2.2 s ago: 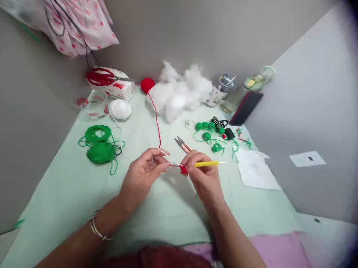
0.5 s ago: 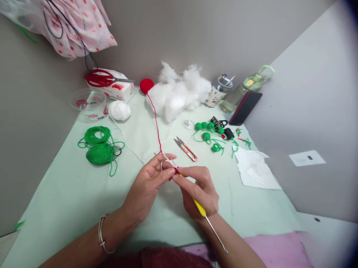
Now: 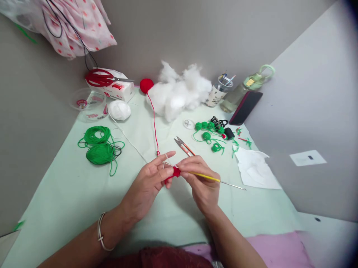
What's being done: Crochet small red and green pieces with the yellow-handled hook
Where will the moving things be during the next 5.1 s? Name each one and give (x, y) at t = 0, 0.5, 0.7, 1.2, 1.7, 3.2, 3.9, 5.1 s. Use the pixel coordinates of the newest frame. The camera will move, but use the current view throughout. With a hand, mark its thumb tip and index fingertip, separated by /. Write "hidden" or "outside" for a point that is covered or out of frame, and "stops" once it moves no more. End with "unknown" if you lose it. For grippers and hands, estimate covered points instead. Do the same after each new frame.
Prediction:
yellow-handled crochet hook: (208, 177) (209, 163) (203, 170) (197, 183) (200, 190) (207, 159) (210, 187) (208, 189)
small red and white crochet piece: (176, 172) (170, 171) (175, 172) (174, 172) (171, 178) (174, 171) (174, 169) (173, 167)
left hand: (177, 166)/(176, 152) (171, 166)/(168, 146) (174, 169)/(171, 150) (174, 165)/(170, 148) (176, 164)/(178, 154) (174, 166)/(174, 151) (176, 168)/(170, 151) (170, 165)/(168, 156)
right hand: (182, 170)/(178, 169) (192, 164)/(186, 165) (180, 168)/(175, 167) (179, 172)/(170, 167) (180, 172)/(173, 165) (195, 160)/(187, 163) (183, 174)/(175, 173) (183, 174)/(174, 173)

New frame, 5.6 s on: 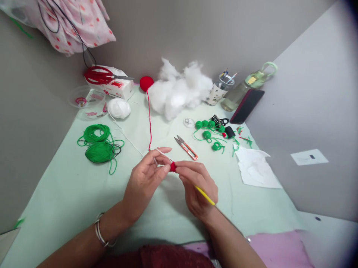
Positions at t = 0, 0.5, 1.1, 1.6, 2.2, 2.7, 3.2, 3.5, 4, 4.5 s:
yellow-handled crochet hook: (205, 196) (197, 206) (213, 167) (190, 197) (208, 162) (214, 170) (210, 183) (210, 160) (213, 187) (211, 187)
small red and white crochet piece: (173, 167) (172, 175) (166, 166) (171, 177) (173, 167) (172, 168) (174, 169) (183, 176) (174, 168) (175, 167)
left hand: (171, 163)/(171, 152) (176, 166)/(179, 154) (168, 161)/(168, 148) (177, 166)/(176, 151) (176, 167)/(175, 151) (173, 164)/(174, 151) (178, 167)/(176, 149) (181, 177)/(181, 154) (174, 163)/(172, 150) (173, 165)/(173, 152)
right hand: (181, 175)/(173, 169) (179, 178)/(169, 173) (194, 165)/(187, 164) (176, 172)/(168, 166) (189, 162)/(183, 161) (192, 167)/(183, 167) (184, 172)/(176, 172) (199, 164)/(192, 168) (187, 175)/(177, 174) (186, 172)/(177, 173)

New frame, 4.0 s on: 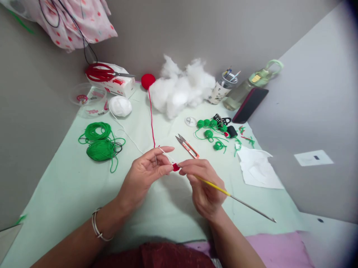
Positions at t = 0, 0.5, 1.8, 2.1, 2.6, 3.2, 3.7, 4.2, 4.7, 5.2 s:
yellow-handled crochet hook: (215, 187) (213, 187) (195, 193) (206, 165) (207, 156) (209, 156) (220, 169) (218, 181) (192, 206) (208, 176)
small red and white crochet piece: (176, 167) (176, 166) (171, 175) (172, 171) (169, 171) (174, 167) (173, 165) (171, 165) (173, 169) (177, 171)
left hand: (176, 163)/(174, 149) (174, 164)/(175, 151) (176, 163)/(180, 152) (176, 164)/(178, 151) (174, 166)/(182, 154) (176, 165)/(176, 150) (177, 161)/(175, 148) (175, 164)/(174, 147) (177, 163)/(179, 151) (179, 166)/(177, 148)
right hand: (188, 174)/(178, 173) (188, 172)/(179, 172) (178, 173)/(170, 167) (188, 163)/(182, 164) (196, 155)/(190, 159) (196, 156)/(188, 160) (197, 165)/(188, 164) (192, 171)/(181, 171) (179, 179)/(166, 176) (183, 170)/(174, 166)

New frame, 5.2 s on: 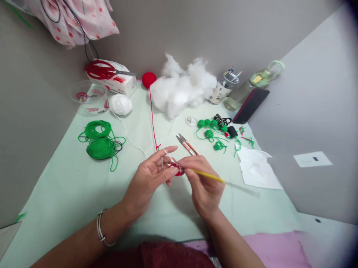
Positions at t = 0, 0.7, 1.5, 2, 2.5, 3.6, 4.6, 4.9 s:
yellow-handled crochet hook: (210, 176) (205, 171) (201, 195) (209, 174) (208, 176) (206, 193) (206, 172) (204, 170)
small red and white crochet piece: (178, 170) (177, 169) (175, 172) (181, 171) (179, 179) (179, 174) (179, 170) (177, 171)
left hand: (180, 166)/(178, 148) (178, 164)/(174, 148) (179, 165)/(175, 149) (179, 166)/(173, 142) (172, 154)/(181, 150) (180, 166)/(173, 145) stops
right hand: (184, 169)/(176, 166) (184, 166)/(178, 166) (181, 173)/(175, 166) (185, 169)/(182, 167) (184, 177)/(182, 177) (184, 172)/(176, 168) (182, 167)/(180, 165) (181, 167)/(180, 165)

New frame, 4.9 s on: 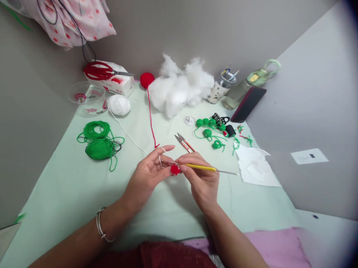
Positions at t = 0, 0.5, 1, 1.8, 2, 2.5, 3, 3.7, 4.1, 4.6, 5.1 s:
yellow-handled crochet hook: (201, 167) (201, 186) (204, 174) (213, 165) (212, 159) (207, 162) (208, 159) (212, 175) (210, 183) (186, 194) (206, 164)
small red and white crochet piece: (176, 169) (171, 165) (174, 166) (169, 164) (170, 165) (172, 167) (172, 165) (170, 164) (171, 164) (171, 166) (176, 166)
left hand: (177, 164)/(174, 147) (169, 153)/(177, 150) (178, 165)/(173, 145) (175, 161)/(171, 140) (174, 161)/(173, 143) (178, 163)/(172, 143) (177, 163)/(171, 142) (176, 161)/(170, 142) (175, 161)/(176, 147) (177, 161)/(175, 147) (179, 165)/(177, 147)
right hand: (179, 166)/(178, 163) (182, 169)/(172, 165) (181, 166)/(176, 164) (194, 161)/(190, 159) (198, 159)/(192, 158) (190, 161)/(183, 159) (190, 158)/(184, 159) (188, 168)/(176, 168) (187, 171)/(177, 165) (176, 172)/(167, 165) (187, 161)/(180, 159)

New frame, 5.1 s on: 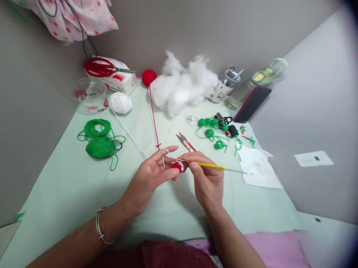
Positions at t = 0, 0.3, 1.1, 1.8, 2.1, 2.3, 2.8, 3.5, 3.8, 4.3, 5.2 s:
yellow-handled crochet hook: (210, 166) (213, 157) (192, 201) (210, 171) (199, 193) (218, 162) (214, 158) (217, 188) (189, 203) (209, 173) (208, 171)
small red and white crochet piece: (178, 167) (176, 166) (174, 167) (176, 167) (174, 171) (169, 162) (176, 166) (172, 165) (176, 166) stops
left hand: (182, 166)/(179, 147) (181, 163)/(178, 148) (180, 165)/(173, 144) (180, 165)/(178, 146) (179, 162)/(181, 153) (176, 158)/(178, 148) (179, 164)/(178, 148) (177, 162)/(171, 142) (181, 165)/(179, 149) (182, 166)/(178, 147) (180, 165)/(178, 146)
right hand: (190, 162)/(183, 160) (198, 156)/(188, 159) (183, 177)/(171, 171) (189, 164)/(182, 162) (182, 171)/(174, 165) (199, 159)/(191, 159) (199, 157)/(190, 159) (190, 173)/(178, 170) (181, 176)/(169, 171) (185, 167)/(176, 164) (186, 166)/(180, 164)

